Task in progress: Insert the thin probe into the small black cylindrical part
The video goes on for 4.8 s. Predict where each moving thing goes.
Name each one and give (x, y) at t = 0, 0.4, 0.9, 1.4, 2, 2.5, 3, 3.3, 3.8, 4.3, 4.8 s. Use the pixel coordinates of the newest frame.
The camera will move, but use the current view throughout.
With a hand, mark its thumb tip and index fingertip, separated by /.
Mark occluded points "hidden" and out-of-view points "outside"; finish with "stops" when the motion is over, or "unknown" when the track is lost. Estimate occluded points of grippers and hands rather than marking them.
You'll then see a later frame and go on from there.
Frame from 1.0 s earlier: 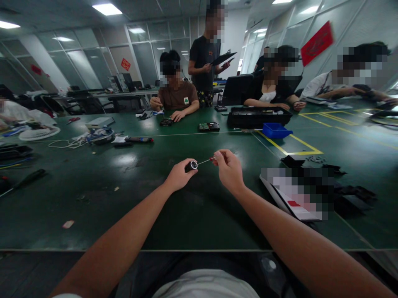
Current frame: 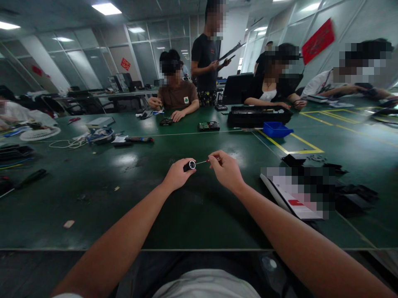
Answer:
small round metal insert: hidden hidden hidden hidden hidden hidden hidden hidden hidden (197, 169) (203, 176)
right hand: (210, 156)/(208, 160) (212, 155)/(208, 155) (212, 155)/(212, 153) (220, 150)/(217, 154) (216, 151)/(213, 154) (211, 152)/(213, 160) (215, 154)/(210, 155) (215, 154)/(211, 153) (222, 150)/(218, 155) (217, 151)/(214, 156) (220, 150)/(218, 155)

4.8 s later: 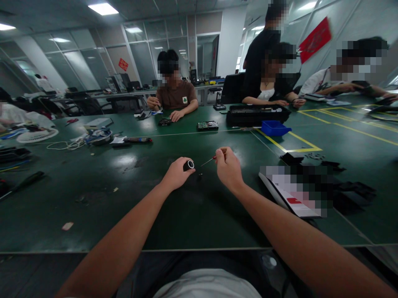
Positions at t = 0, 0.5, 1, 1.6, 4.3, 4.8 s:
small black cylinder with silver rim: (188, 166) (193, 170) (198, 176) (166, 155) (46, 189) (44, 187)
left hand: (194, 170)/(194, 163) (200, 174)/(199, 167) (204, 180)/(205, 176) (176, 155)/(176, 154) (49, 185)/(45, 182) (46, 173)/(40, 178)

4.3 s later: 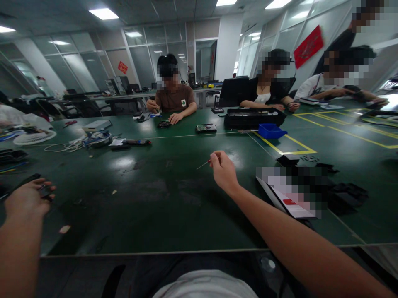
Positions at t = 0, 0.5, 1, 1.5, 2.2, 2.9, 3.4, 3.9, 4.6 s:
thin metal probe with red handle: (208, 162) (208, 162) (205, 164) (203, 171) (203, 163) (203, 165) (203, 167) (205, 165) (203, 163)
small black cylinder with silver rim: (44, 191) (42, 190) (74, 174) (166, 159) (186, 170) stops
left hand: (47, 187)/(44, 184) (45, 175)/(38, 180) (95, 172)/(92, 168) (173, 166)/(173, 161) (190, 175)/(193, 165) stops
right hand: (212, 154)/(210, 158) (212, 154)/(210, 158) (209, 155)/(207, 159) (202, 159)/(206, 167) (208, 156)/(206, 159) (205, 160)/(203, 163) (208, 159)/(203, 162) (212, 155)/(210, 160) (206, 155)/(207, 162)

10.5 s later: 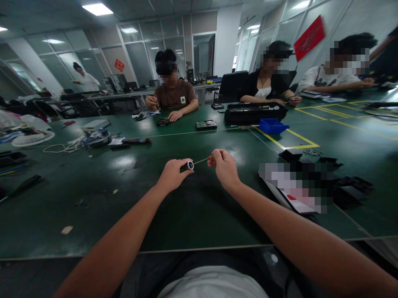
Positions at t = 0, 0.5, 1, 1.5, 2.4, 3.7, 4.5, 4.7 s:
thin metal probe with red handle: (206, 159) (205, 160) (206, 160) (204, 162) (207, 161) (204, 162) (210, 157) (213, 152)
right hand: (214, 149)/(211, 155) (210, 149)/(208, 156) (210, 149)/(210, 158) (209, 153)/(205, 161) (217, 151)/(214, 155) (210, 154)/(205, 155) (221, 147)/(218, 153) (225, 144)/(222, 149)

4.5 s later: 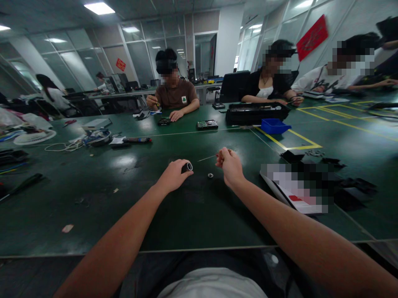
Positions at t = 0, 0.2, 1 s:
small black cylinder with silver rim: (187, 167) (189, 167) (199, 169)
small round metal insert: (210, 175) (210, 175) (202, 168)
left hand: (192, 172)/(191, 167) (194, 172)/(194, 165) (205, 172)/(204, 170)

